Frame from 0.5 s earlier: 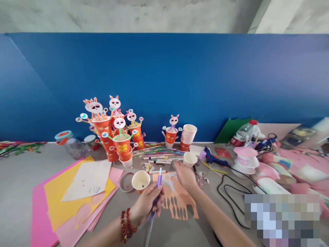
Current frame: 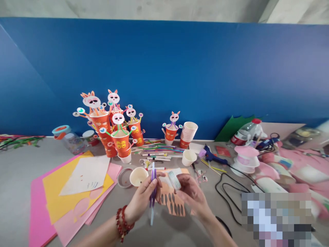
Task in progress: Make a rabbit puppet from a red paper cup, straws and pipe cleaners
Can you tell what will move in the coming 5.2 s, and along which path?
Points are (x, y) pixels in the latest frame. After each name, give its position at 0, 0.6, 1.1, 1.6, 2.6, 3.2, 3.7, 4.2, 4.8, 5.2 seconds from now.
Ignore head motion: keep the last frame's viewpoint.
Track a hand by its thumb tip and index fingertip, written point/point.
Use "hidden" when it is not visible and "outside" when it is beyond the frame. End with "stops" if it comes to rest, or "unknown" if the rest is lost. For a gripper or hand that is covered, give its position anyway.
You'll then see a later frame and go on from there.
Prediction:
bundle of purple and pale blue straws: (153, 190) (154, 188) (150, 190) (149, 190) (150, 195) (147, 200) (148, 201) (148, 203) stops
roll of clear tape: (174, 181) (169, 192) (165, 189) (161, 195) (164, 195) (160, 195) (162, 198) (162, 200) (162, 199) (164, 202)
left hand: (158, 179)/(164, 175) (158, 190)/(162, 198) (152, 180)/(155, 188) (152, 181)/(156, 188) (154, 184)/(157, 193) (155, 181)/(156, 190) (156, 181)/(157, 191) (157, 182)/(157, 191) (158, 182)/(160, 191) (158, 183)/(158, 194)
right hand: (178, 190)/(177, 182) (176, 199)/(174, 194) (169, 198)/(168, 189) (161, 199)/(164, 196) (170, 192)/(170, 195) (168, 205)/(163, 201) (167, 206)/(165, 204) (169, 206)/(167, 200) (169, 199)/(170, 205) (172, 206)/(174, 213)

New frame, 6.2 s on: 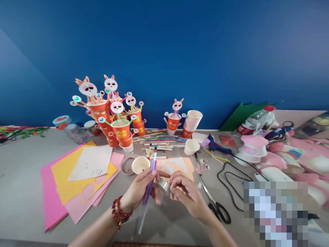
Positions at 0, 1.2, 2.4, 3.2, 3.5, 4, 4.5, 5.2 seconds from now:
bundle of purple and pale blue straws: (149, 188) (157, 178) (153, 181) (153, 183) (153, 184) (153, 185) (155, 187) (156, 189)
roll of clear tape: (163, 185) (169, 187) (174, 189) (186, 184) (188, 185) (189, 185) (180, 182) (176, 176)
left hand: (157, 171)/(159, 180) (163, 176)/(163, 188) (160, 180)/(159, 186) (159, 175)/(166, 181) (160, 176)/(168, 182) (160, 175)/(166, 182) (161, 177)/(162, 188) (161, 179)/(166, 187)
right hand: (173, 187)/(173, 192) (169, 183)/(170, 187) (168, 189)/(168, 183) (176, 179)/(178, 185) (178, 181)/(181, 187) (179, 182)/(183, 188) (168, 180)/(172, 184) (164, 175)/(170, 178)

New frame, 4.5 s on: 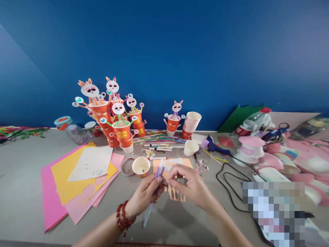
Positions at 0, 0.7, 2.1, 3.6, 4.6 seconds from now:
bundle of purple and pale blue straws: (155, 187) (156, 188) (156, 190) (163, 179) (154, 193)
roll of clear tape: (180, 181) (176, 175) (173, 174) (170, 178) (173, 181)
left hand: (161, 176)/(162, 187) (161, 178)/(166, 186) (162, 179)/(167, 189) (163, 184)/(164, 195) (161, 182)/(165, 197)
right hand: (168, 179)/(172, 183) (164, 174)/(170, 177) (162, 173)/(167, 175) (161, 179)/(164, 177) (165, 180)/(164, 180)

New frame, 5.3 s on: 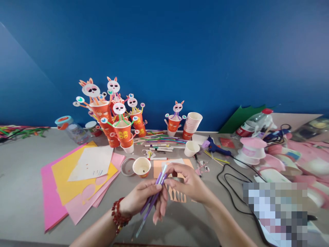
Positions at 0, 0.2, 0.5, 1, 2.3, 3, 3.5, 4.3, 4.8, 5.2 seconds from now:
bundle of purple and pale blue straws: (155, 195) (155, 195) (155, 196) (155, 197) (153, 200) (151, 209) (149, 213) (147, 212) (149, 209) (155, 193)
roll of clear tape: (176, 183) (176, 183) (176, 184) (176, 186) (176, 188) (177, 197) (177, 209) (178, 218) (179, 215) (164, 201)
left hand: (161, 184)/(166, 198) (161, 185)/(166, 200) (162, 186)/(169, 200) (161, 184)/(170, 197) (161, 186)/(166, 205) (160, 201)/(158, 209) (162, 202)/(158, 213) (160, 198)/(158, 209) (161, 198)/(159, 209) (156, 197)/(163, 188)
right hand: (167, 180)/(165, 180) (166, 181)/(165, 181) (166, 181)/(165, 183) (168, 179)/(168, 184) (167, 183)/(160, 177) (171, 198)/(163, 193) (172, 198)/(166, 208) (174, 202)/(163, 210) (173, 200)/(163, 207) (170, 189)/(162, 193)

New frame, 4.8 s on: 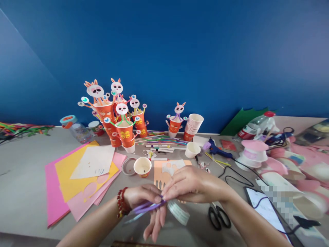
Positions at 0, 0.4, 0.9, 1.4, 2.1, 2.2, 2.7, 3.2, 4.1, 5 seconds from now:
bundle of purple and pale blue straws: (149, 207) (155, 192) (157, 180) (152, 170) (153, 169) (154, 169) (155, 171) (152, 168) (150, 182) (150, 186)
roll of clear tape: (178, 213) (164, 199) (160, 193) (162, 171) (162, 181) (163, 182) (164, 188) (164, 187) (161, 184) (162, 181)
left hand: (161, 197)/(159, 208) (156, 196)/(163, 187) (156, 182)/(159, 174) (152, 174)/(156, 178) (155, 171)/(156, 180) (156, 171)/(158, 180) (154, 174)/(157, 169) (150, 171)/(155, 169) (156, 172)/(160, 171) (156, 174)/(161, 172)
right hand: (173, 199)/(163, 205) (170, 188)/(163, 191) (165, 180)/(159, 180) (167, 181)/(167, 172) (160, 185)/(168, 186) (160, 186)/(169, 187) (159, 188)/(172, 193) (160, 186)/(170, 192) (157, 191)/(163, 190) (160, 188)/(162, 187)

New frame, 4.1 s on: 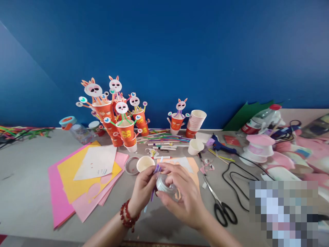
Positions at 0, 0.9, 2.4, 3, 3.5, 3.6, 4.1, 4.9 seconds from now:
roll of clear tape: (166, 185) (166, 182) (166, 181) (163, 177) (165, 173) (165, 172) (166, 171) (167, 170)
left hand: (160, 172)/(164, 170) (159, 174)/(164, 171) (159, 172)/(165, 173) (155, 169)/(159, 168) (156, 168)/(159, 177) (156, 168)/(159, 176) (157, 168)/(161, 174) (156, 169)/(161, 170)
right hand: (162, 192)/(168, 191) (164, 188)/(167, 187) (164, 188)/(167, 185) (161, 186)/(166, 183) (162, 179)/(166, 180) (163, 179)/(166, 179) (163, 176)/(165, 176) (165, 173)/(166, 174)

